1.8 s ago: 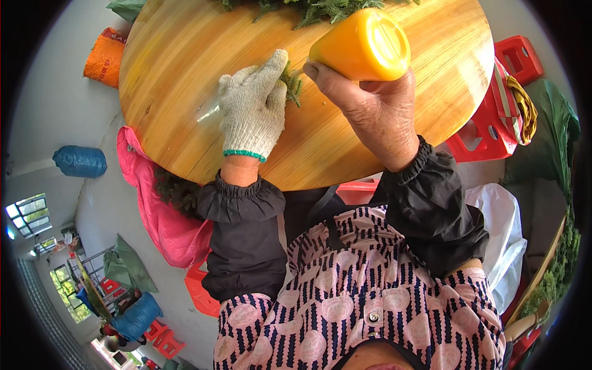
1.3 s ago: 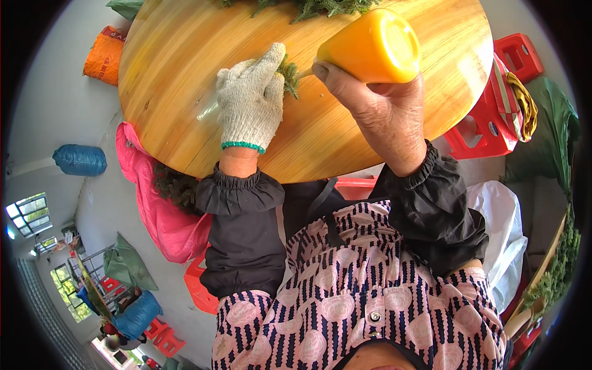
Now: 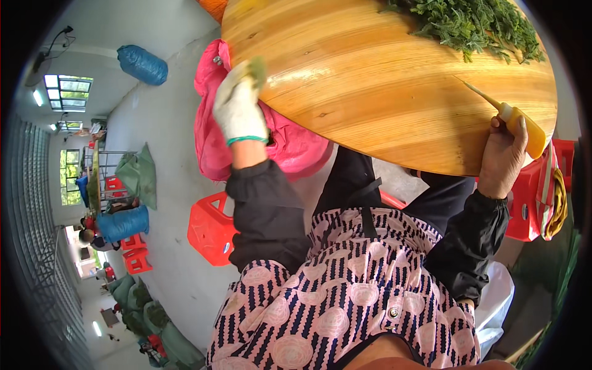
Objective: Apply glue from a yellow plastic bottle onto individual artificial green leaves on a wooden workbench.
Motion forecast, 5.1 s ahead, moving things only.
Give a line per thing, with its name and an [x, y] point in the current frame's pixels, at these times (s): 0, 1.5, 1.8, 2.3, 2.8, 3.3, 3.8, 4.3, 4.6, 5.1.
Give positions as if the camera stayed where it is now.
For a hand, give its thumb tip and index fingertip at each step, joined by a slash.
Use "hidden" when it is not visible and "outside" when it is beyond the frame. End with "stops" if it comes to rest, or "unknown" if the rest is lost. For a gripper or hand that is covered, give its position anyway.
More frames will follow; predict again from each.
yellow plastic glue bottle: [522, 129] [509, 115] [495, 101] [518, 117] [531, 118] [510, 102] [529, 122] [527, 122] [530, 122] [485, 67]
artificial green leaf sprig: hidden hidden hidden hidden hidden [371, 34] [400, 36] [409, 56] [399, 62] [399, 57]
artificial green leaf sprig: hidden hidden hidden hidden hidden [390, 14] [405, 14] stops
artificial green leaf sprig: hidden hidden hidden hidden hidden [430, 20] [448, 36] stops
pink plastic sack: [254, 129] [258, 142] [324, 58] stops
left hand: [248, 80]/[243, 65] [235, 105]/[219, 91] [198, 130]/[185, 122] [200, 56]/[188, 46] [431, 24]/[426, 1] [345, 41]/[331, 18] [386, 50]/[375, 23] [401, 47]/[404, 19] [393, 62]/[394, 30] [394, 65]/[372, 17]
right hand: [520, 118]/[520, 110] [506, 109]/[506, 101] [501, 103]/[501, 96] [516, 109]/[513, 105] [526, 111]/[522, 105] [503, 91]/[498, 87] [527, 112]/[524, 107] [526, 114]/[523, 108] [525, 114]/[521, 108] [451, 65]/[463, 45]

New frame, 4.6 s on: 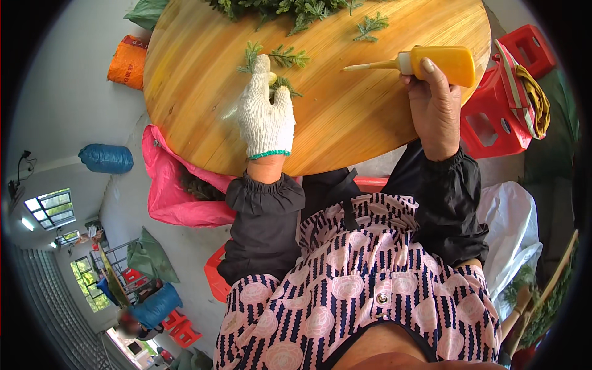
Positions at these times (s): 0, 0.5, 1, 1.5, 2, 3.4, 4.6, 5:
yellow plastic glue bottle: [439, 65] [343, 50] [335, 44] [332, 46] [342, 51] [396, 74] [426, 55] [417, 56]
artificial green leaf sprig: [283, 88] [280, 84] [288, 81] [285, 80] [288, 81] [257, 105] hidden hidden
artificial green leaf sprig: [251, 57] [251, 57] [251, 57] [251, 57] [251, 57] [251, 57] [251, 57] [264, 52]
left hand: [280, 90]/[265, 60] [281, 92]/[240, 63] [288, 88]/[249, 58] [285, 87]/[260, 61] [282, 91]/[271, 63] [250, 113]/[244, 91] [265, 80]/[246, 67] [268, 67]/[240, 50]
right hand: [427, 61]/[423, 55] [303, 79]/[311, 43] [296, 75]/[304, 54] [298, 79]/[302, 59] [308, 82]/[310, 66] [384, 68]/[385, 60] [410, 51]/[402, 51] [404, 54]/[395, 51]

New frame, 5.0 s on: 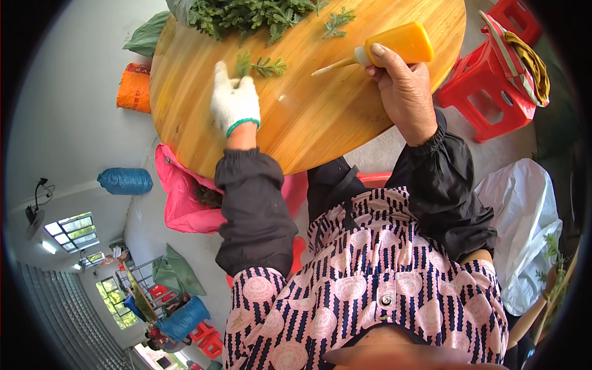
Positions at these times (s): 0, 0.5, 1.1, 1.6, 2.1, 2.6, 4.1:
yellow plastic glue bottle: [396, 45] [401, 41] [408, 48] [409, 49] [291, 38] [277, 44] [300, 50]
artificial green leaf sprig: [242, 65] [239, 95] [239, 95] [250, 88] [249, 88] [256, 86] [268, 82]
left hand: [252, 77]/[223, 64] [228, 105]/[206, 91] [255, 109]/[236, 92] [259, 87]/[228, 69] [260, 92]/[221, 74] [266, 86]/[226, 66] [260, 91]/[247, 67]
right hand: [380, 46]/[373, 44] [389, 41]/[380, 40] [395, 47]/[387, 44] [396, 48]/[386, 43] [260, 72]/[265, 56] [250, 81]/[253, 62] [268, 87]/[272, 69]

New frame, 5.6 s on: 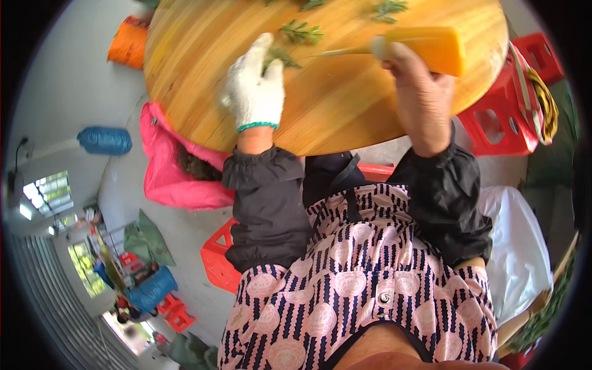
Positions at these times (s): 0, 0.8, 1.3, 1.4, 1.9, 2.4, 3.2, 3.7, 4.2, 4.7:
yellow plastic glue bottle: [422, 50] [460, 57] [458, 55] [461, 56] [467, 55] [413, 13] [390, 19] [401, 16] [395, 17] [406, 32]
artificial green leaf sprig: [302, 32] [302, 32] [302, 32] [302, 32] [307, 34] [310, 31] [319, 36] [317, 33] [319, 36] [327, 35]
left hand: [275, 63]/[267, 37] [263, 50]/[249, 17] [273, 40]/[253, 23] [283, 26]/outside [305, 41]/[293, 6] [317, 42]/outside [328, 45]/[307, 3] [327, 44]/[305, 4] [315, 43]/[315, 10] [313, 40]/[318, 9]
right hand: [403, 46]/[397, 38] [445, 47]/[438, 45] [446, 47]/[435, 41] [449, 47]/[437, 41] [452, 46]/[440, 40] [363, 23]/[368, 4] [345, 36]/[352, 15] [343, 34]/[355, 13] [349, 34]/[355, 16] [357, 47]/[361, 32]

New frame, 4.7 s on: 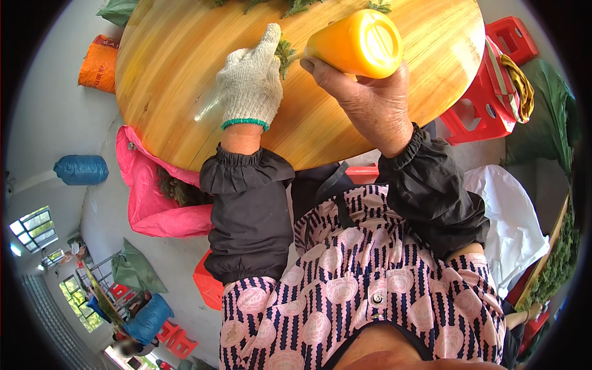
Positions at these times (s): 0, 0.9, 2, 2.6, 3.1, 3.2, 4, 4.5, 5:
yellow plastic glue bottle: [355, 44] [357, 76] [460, 65] [493, 84] [468, 61] [460, 49] [394, 12] [395, 21] [398, 26]
artificial green leaf sprig: [378, 6] [378, 6] [378, 6] [352, 20] [327, 39] [327, 39] [327, 38] [326, 39] [332, 40]
left hand: [272, 64]/[273, 32] [267, 67]/[268, 38] [161, 141]/[147, 123] [321, 43]/[299, 13] [300, 50]/[282, 9] [303, 53]/[284, 12] [322, 52]/[291, 10] [317, 53]/[296, 15] [321, 58]/[303, 20]
right hand: [309, 69]/[312, 53] [316, 95]/[323, 68] [452, 58]/[451, 47] [489, 74]/[482, 64] [455, 50]/[450, 42] [436, 40]/[432, 31] [351, 27]/[355, 12] [351, 38]/[355, 22] [356, 40]/[359, 26]

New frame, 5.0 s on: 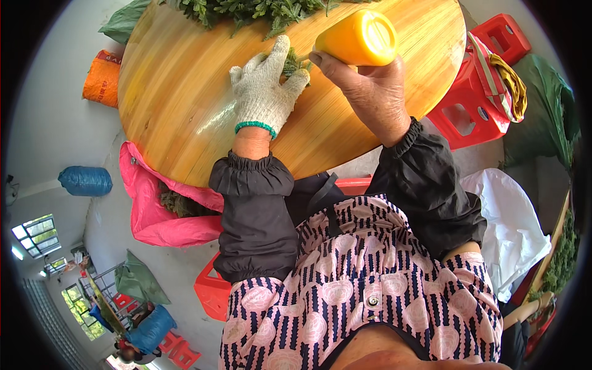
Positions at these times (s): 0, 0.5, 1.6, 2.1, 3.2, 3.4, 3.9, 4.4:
yellow plastic glue bottle: [357, 39] [357, 46] [369, 77] [371, 81] [390, 84] [394, 87] [422, 56] [434, 55]
artificial green leaf sprig: [293, 66] [287, 68] [296, 76] [300, 72] [255, 97] [178, 146] hidden hidden
left hand: [300, 76]/[280, 43] [294, 77]/[278, 44] [287, 76]/[284, 51] [291, 75]/[287, 53] [253, 94]/[251, 76] [191, 140]/[177, 127] [162, 164]/[138, 151] [268, 66]/[246, 44]
right hand: [318, 60]/[320, 46] [318, 67]/[319, 52] [332, 92]/[337, 72] [329, 91]/[344, 61] [359, 81]/[365, 68] [373, 79]/[382, 63] [403, 49]/[403, 44] [414, 50]/[409, 47]

